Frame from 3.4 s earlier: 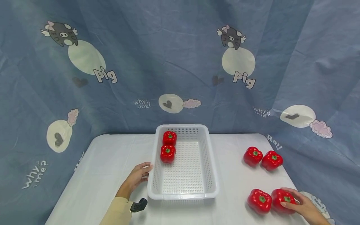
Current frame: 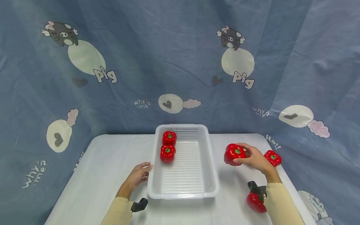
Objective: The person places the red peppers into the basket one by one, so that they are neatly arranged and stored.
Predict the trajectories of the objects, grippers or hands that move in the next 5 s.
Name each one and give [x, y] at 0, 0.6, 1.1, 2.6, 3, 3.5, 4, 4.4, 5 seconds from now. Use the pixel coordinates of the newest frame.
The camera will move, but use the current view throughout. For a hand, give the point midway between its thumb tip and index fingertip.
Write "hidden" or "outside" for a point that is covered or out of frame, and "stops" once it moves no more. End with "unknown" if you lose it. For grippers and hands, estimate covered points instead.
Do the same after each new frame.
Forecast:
red bell pepper: [235, 154] [225, 151] [215, 151] [179, 160] [176, 164] [171, 169] [169, 170] stops
right hand: [229, 152] [219, 148] [209, 148] [173, 159] [170, 163] [165, 167] [164, 169] stops

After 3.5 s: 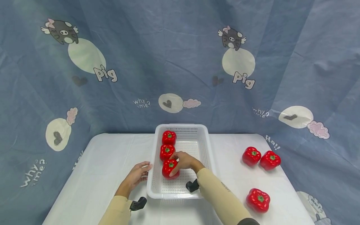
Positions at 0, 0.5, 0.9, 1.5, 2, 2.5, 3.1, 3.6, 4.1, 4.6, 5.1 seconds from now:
right hand: [165, 167] [164, 168] [163, 168] [163, 170] [162, 170] [164, 169] [180, 163] [202, 160] [222, 165] [238, 172] [247, 186]

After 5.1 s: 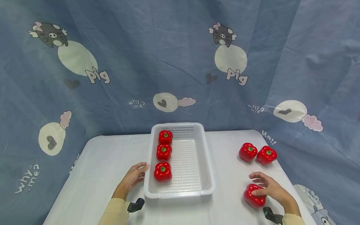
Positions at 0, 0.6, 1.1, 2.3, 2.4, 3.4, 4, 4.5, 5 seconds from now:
red bell pepper: [255, 195] [255, 195] [255, 193] [247, 182] [246, 181] [236, 165] [231, 159] [227, 153] [224, 147]
right hand: [244, 182] [247, 190] [248, 190] [240, 179] [239, 178] [231, 162] [226, 155] [222, 150] [219, 144]

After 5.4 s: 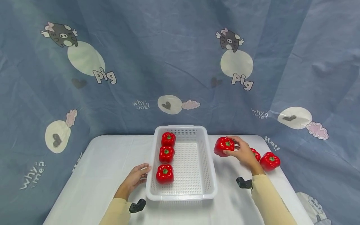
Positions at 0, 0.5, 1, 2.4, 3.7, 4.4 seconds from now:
red bell pepper: [224, 147] [216, 142] [205, 139] [187, 140] stops
right hand: [220, 143] [212, 140] [201, 136] [182, 137] [181, 138] [188, 136]

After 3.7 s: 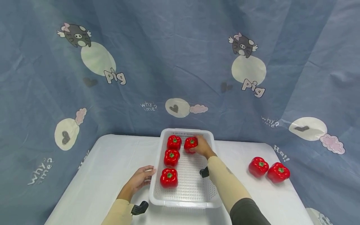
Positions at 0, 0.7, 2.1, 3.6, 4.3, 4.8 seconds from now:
red bell pepper: [259, 167] [259, 167] [259, 167] [255, 166] [248, 167] [244, 168]
right hand: [186, 142] [194, 140] [234, 146] [248, 158] [239, 160] [237, 163]

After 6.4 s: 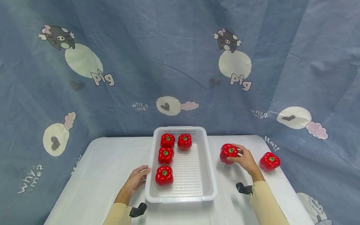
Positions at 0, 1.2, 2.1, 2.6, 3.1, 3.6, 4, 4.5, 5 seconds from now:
red bell pepper: [228, 153] [220, 146] [205, 145] [198, 146] [192, 150] [187, 152] stops
right hand: [224, 150] [215, 143] [201, 142] [194, 143] [187, 146] [183, 149] stops

